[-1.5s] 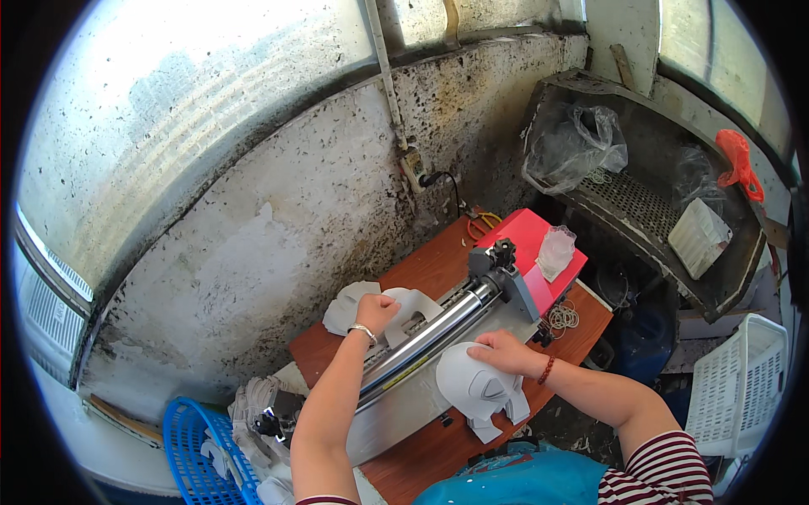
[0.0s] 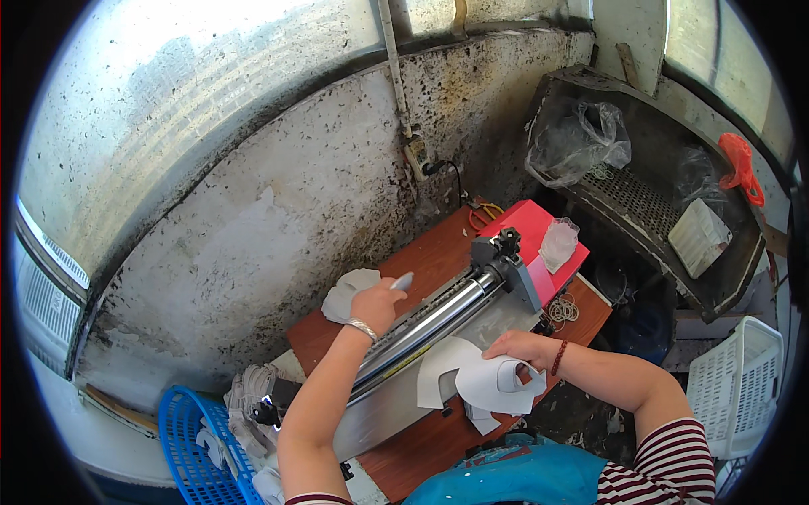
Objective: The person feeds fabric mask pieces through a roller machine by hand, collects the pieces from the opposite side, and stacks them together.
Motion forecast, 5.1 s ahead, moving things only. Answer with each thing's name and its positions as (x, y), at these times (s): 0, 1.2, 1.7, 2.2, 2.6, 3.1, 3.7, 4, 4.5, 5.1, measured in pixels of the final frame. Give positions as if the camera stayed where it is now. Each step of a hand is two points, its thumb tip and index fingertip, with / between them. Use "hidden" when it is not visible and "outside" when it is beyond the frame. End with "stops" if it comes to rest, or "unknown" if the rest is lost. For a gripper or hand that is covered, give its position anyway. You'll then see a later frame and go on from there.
bunch of white U-shaped fabric pieces: (493, 381) (472, 391) (471, 374) (466, 371) (471, 363) (475, 367) (466, 368) stops
white U-shaped fabric piece: hidden (433, 357) (406, 293) hidden hidden hidden hidden hidden hidden hidden
white U-shaped fabric piece: hidden hidden hidden hidden (416, 304) (408, 281) hidden hidden hidden hidden
white U-shaped fabric piece: hidden hidden hidden hidden hidden (438, 371) (391, 253) hidden hidden hidden
white U-shaped fabric piece: hidden hidden hidden hidden hidden hidden hidden (432, 365) (401, 257) hidden
left hand: (386, 298)/(402, 293) (419, 314)/(417, 313) (387, 290)/(387, 279) (407, 316)/(413, 309) (415, 314)/(408, 308) (404, 304)/(415, 301) (386, 283)/(396, 273) (415, 317)/(415, 314) (395, 291)/(406, 278) (422, 311)/(417, 309)
right hand: (485, 355)/(488, 364) (463, 360)/(458, 354) (472, 345)/(474, 351) (469, 340)/(477, 350) (471, 339)/(473, 347) (460, 343)/(467, 349) (467, 339)/(477, 345) stops

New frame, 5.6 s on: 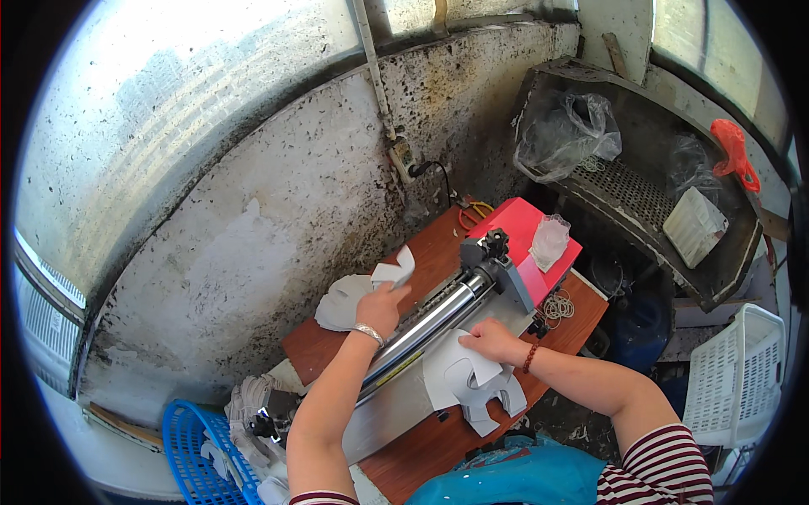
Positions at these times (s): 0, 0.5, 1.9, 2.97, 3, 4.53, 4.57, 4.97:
white U-shaped fabric piece: hidden hidden hidden (366, 284) (366, 281) (378, 271) (378, 271) (370, 273)
left hand: (397, 302)/(409, 287) (421, 312)/(413, 311) (394, 299)/(395, 285) (352, 279)/(350, 276) (352, 279)/(350, 276) (360, 285)/(359, 280) (360, 285)/(359, 280) (341, 279)/(339, 273)
right hand: (462, 339)/(476, 347) (457, 332)/(466, 345) (467, 346)/(467, 342) (507, 375)/(519, 374) (507, 380)/(519, 379) (388, 320)/(380, 307) (386, 318)/(382, 308) (409, 325)/(412, 321)

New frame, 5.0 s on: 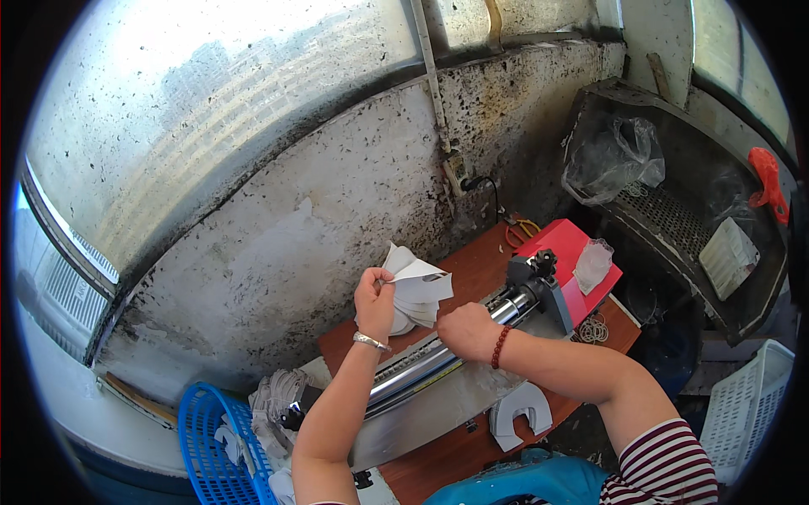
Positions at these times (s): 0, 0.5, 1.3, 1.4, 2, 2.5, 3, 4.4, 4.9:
white U-shaped fabric piece: (420, 282) (369, 283) (394, 296) (383, 282) (367, 265) hidden hidden hidden hidden
left hand: (391, 284)/(389, 279) (355, 277)/(355, 274) (389, 306)/(390, 303) (370, 292)/(370, 289) (367, 282)/(363, 274) (399, 326)/(403, 321) (406, 328)/(413, 321) (446, 334)/(443, 337) (449, 326)/(448, 338)
right hand: (451, 336)/(454, 332) (500, 403)/(499, 401) (529, 418)/(531, 415) (531, 420)/(534, 418) (535, 426)/(537, 423) (542, 408)/(545, 398) (534, 408)/(542, 391) (515, 375)/(513, 376) (491, 360)/(497, 372)

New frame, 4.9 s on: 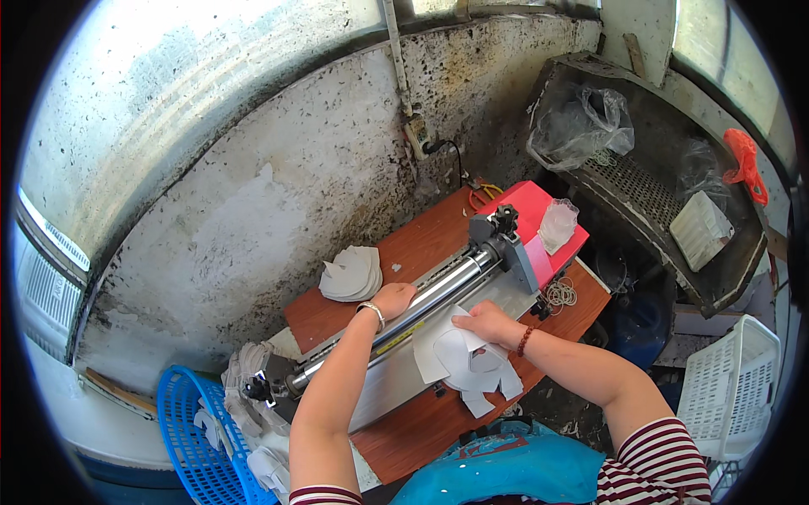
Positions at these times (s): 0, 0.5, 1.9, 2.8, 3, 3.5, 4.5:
white U-shaped fabric piece: (436, 348) (409, 274) hidden hidden hidden hidden hidden
white U-shaped fabric piece: hidden hidden hidden hidden (423, 334) (408, 257) hidden
left hand: (413, 287)/(413, 300) (419, 286)/(417, 280) (399, 287)/(412, 275) (401, 268)/(411, 259) (410, 294)/(413, 286) (382, 264)/(387, 237) (418, 288)/(413, 287)

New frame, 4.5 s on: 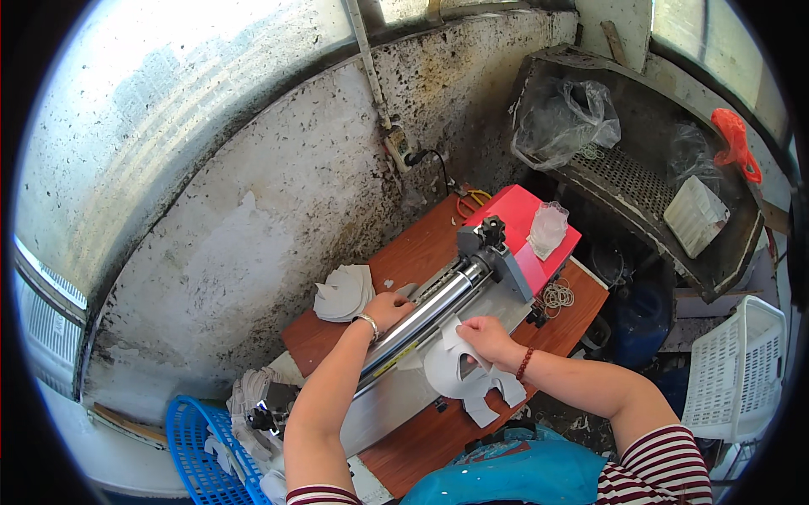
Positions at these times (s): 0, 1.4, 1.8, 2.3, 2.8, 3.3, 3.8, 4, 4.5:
bunch of white U-shaped fabric pieces: (490, 396) (490, 396) (490, 396) (490, 396) (490, 396) (490, 396) (490, 396) (490, 401) (465, 365)
white U-shaped fabric piece: hidden hidden (409, 293) (391, 284) hidden hidden hidden hidden hidden
white U-shaped fabric piece: hidden hidden hidden (443, 339) (370, 276) (348, 291) hidden hidden hidden
left hand: (411, 305)/(406, 304) (385, 280)/(398, 264) (401, 303)/(396, 301) (397, 311)/(405, 301) (349, 272)/(343, 266) (352, 318)/(357, 309) (394, 306)/(396, 293) (411, 305)/(415, 289) (412, 304)/(416, 298)
right hand: (458, 330)/(455, 338) (463, 331)/(472, 343) (461, 329)/(467, 340) (458, 319)/(457, 325) (500, 375)/(495, 375) (508, 384)/(512, 365) (501, 382)/(502, 374) (508, 394)/(506, 386) (475, 349)/(478, 361)

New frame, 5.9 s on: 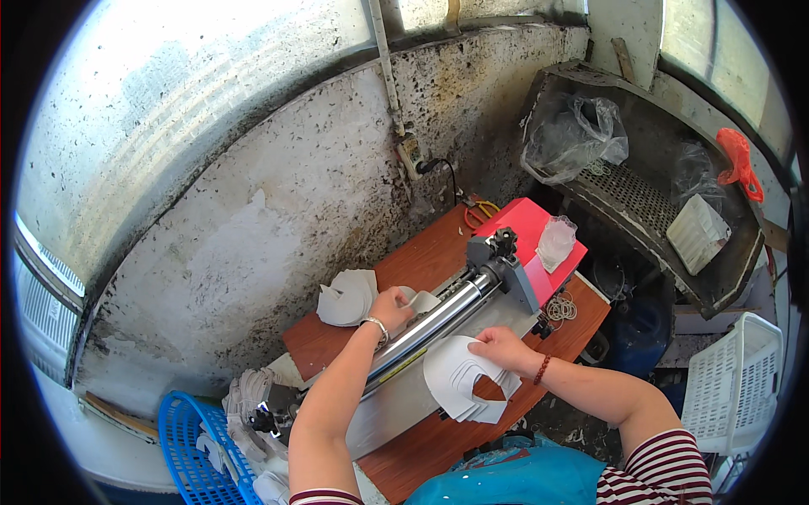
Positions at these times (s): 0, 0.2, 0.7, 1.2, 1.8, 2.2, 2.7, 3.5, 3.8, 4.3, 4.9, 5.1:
bunch of white U-shaped fabric pieces: (460, 374) (463, 369) (460, 373) (458, 372) (463, 370) (464, 364) (465, 364) (466, 363) (468, 365) (468, 365) (475, 362) (475, 364)
white U-shaped fabric piece: (418, 300) (412, 280) hidden hidden hidden hidden hidden hidden hidden hidden hidden hidden
white U-shaped fabric piece: hidden hidden hidden hidden (431, 360) (397, 274) hidden hidden hidden hidden hidden hidden
white U-shaped fabric piece: hidden hidden hidden hidden hidden hidden hidden (411, 302) (403, 286) hidden hidden hidden
left hand: (411, 307)/(406, 298) (391, 289)/(393, 264) (399, 303)/(395, 297) (406, 316)/(404, 310) (414, 317)/(411, 314) (375, 280)/(375, 257) (399, 300)/(403, 291) (413, 317)/(413, 314) (389, 288)/(384, 283) (394, 299)/(402, 295) (385, 286)/(381, 287) (378, 280)/(374, 280)

